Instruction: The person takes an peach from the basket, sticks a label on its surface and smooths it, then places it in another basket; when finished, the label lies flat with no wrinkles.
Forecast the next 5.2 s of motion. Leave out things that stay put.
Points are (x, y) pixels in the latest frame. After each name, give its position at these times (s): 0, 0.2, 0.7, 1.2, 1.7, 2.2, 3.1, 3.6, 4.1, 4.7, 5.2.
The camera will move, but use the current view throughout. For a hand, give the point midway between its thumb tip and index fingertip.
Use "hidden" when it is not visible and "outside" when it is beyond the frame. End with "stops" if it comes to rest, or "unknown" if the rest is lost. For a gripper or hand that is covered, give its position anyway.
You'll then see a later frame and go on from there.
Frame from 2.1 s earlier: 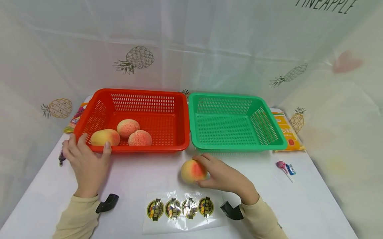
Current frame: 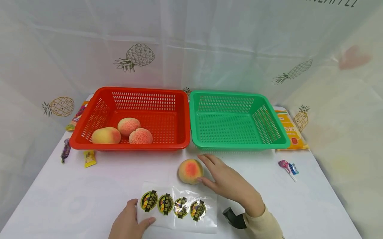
glossy sticker backing sheet: (177, 208) (179, 207) (189, 203) (189, 201) (189, 207) (182, 215) (186, 214) stops
round black and gold label: (149, 200) (152, 199) (179, 192) (184, 187) (183, 189) (194, 177) (211, 163) (216, 160) (204, 165) (203, 169) (202, 161)
round black and gold label: (166, 204) (168, 202) (193, 198) (192, 201) (191, 203) (171, 212) stops
left hand: (145, 216) (154, 213) (179, 204) (186, 205) (175, 212) (146, 233) (196, 173) (199, 168) (197, 164) (194, 164) (193, 164)
right hand: (199, 169) (198, 172) (185, 196) (187, 201) (192, 192) (203, 181) (220, 168) (223, 169) (210, 177) (194, 180) (194, 180)

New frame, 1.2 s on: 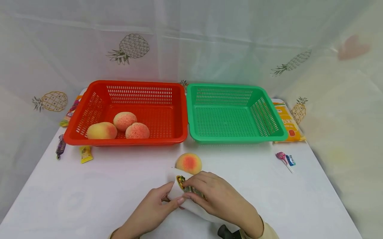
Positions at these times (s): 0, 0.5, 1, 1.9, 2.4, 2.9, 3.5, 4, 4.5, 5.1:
glossy sticker backing sheet: (188, 197) (188, 202) (181, 209) (185, 209) stops
round black and gold label: (182, 183) (181, 184) (192, 172) (210, 158) (215, 155) (203, 160) (202, 164) (200, 157) (193, 160) (199, 165)
round black and gold label: (191, 196) (190, 198) (170, 207) stops
left hand: (184, 200) (174, 207) (145, 228) (195, 168) (197, 163) (195, 159) (193, 159) (192, 160) (188, 155) (192, 164)
right hand: (185, 196) (190, 188) (202, 176) (218, 163) (222, 164) (208, 173) (193, 176) (192, 177) (193, 186) (192, 157)

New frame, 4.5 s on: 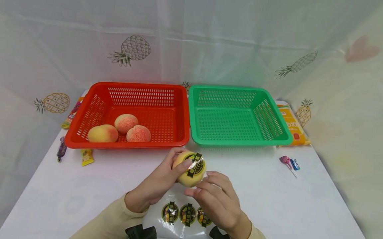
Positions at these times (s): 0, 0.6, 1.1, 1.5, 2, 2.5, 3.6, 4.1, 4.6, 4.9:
yellow peach with red blush: (190, 169) (191, 172) (192, 177) (194, 174) (196, 150) (216, 119) (213, 132) (208, 133) stops
round black and gold label: (194, 165) (200, 171) (199, 176) (198, 170) (205, 149) (224, 121) hidden hidden hidden hidden
left hand: (190, 159) (194, 169) (195, 173) (196, 167) (200, 147) (221, 120) (217, 132) (210, 121) (112, 124) (92, 133)
right hand: (195, 193) (194, 162) (198, 163) (209, 157) (272, 131) (286, 124) (285, 125) (285, 126) (285, 126) (287, 123)

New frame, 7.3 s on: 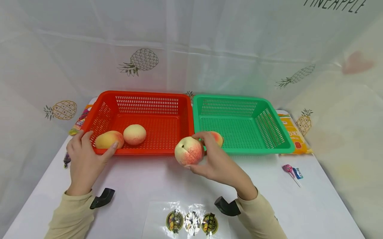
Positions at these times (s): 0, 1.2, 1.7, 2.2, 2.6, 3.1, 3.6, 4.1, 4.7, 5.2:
pink speckled peach: (189, 152) (196, 178) (197, 177) (197, 177) (197, 177) (197, 177) (197, 177) (197, 177) (197, 176) (197, 183)
glossy sticker backing sheet: (187, 221) (187, 221) (187, 221) (193, 219) (192, 200) (192, 202) (191, 215) stops
round black and gold label: (175, 221) (175, 221) (175, 221) (188, 217) (198, 200) (200, 198) (205, 198) (211, 188) (216, 170) (206, 172)
right hand: (190, 155) (193, 179) (203, 173) (205, 187) (199, 216) (200, 208) (213, 199) (216, 188) (225, 170) (215, 178)

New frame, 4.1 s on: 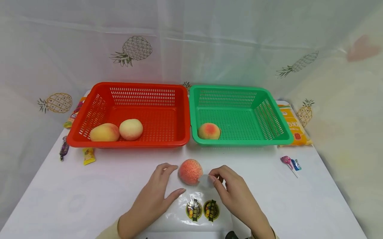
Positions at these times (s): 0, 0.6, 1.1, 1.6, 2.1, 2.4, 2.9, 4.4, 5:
pink speckled peach: (191, 172) (191, 170) (188, 178) (184, 179) (184, 179) (184, 177) (185, 176) (185, 173) (192, 173)
round black and gold label: (206, 181) (211, 164) (198, 166) (193, 170) (192, 172) (192, 168) (192, 165) (193, 176) (195, 177)
left hand: (179, 183) (196, 167) (190, 164) (186, 166) (184, 171) (185, 169) (185, 168) (189, 177) (194, 171)
right hand: (211, 182) (219, 165) (207, 173) (202, 184) (191, 190) (187, 188) (190, 191) (198, 167) (198, 169)

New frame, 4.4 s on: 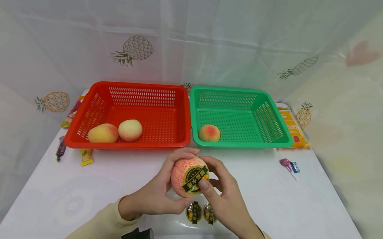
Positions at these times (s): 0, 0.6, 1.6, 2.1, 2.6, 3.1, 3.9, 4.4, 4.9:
pink speckled peach: (190, 177) (197, 176) (201, 184) (211, 157) (236, 121) (233, 133) (241, 131) (241, 130) (237, 117)
round black and gold label: (196, 179) (198, 180) (204, 186) (217, 155) (243, 124) (239, 136) (243, 138) hidden hidden
left hand: (192, 180) (197, 174) (200, 178) (213, 152) (242, 122) (241, 133) (239, 135) (248, 124) (241, 114)
right hand: (201, 170) (201, 172) (215, 169) (285, 138) (287, 132) stops

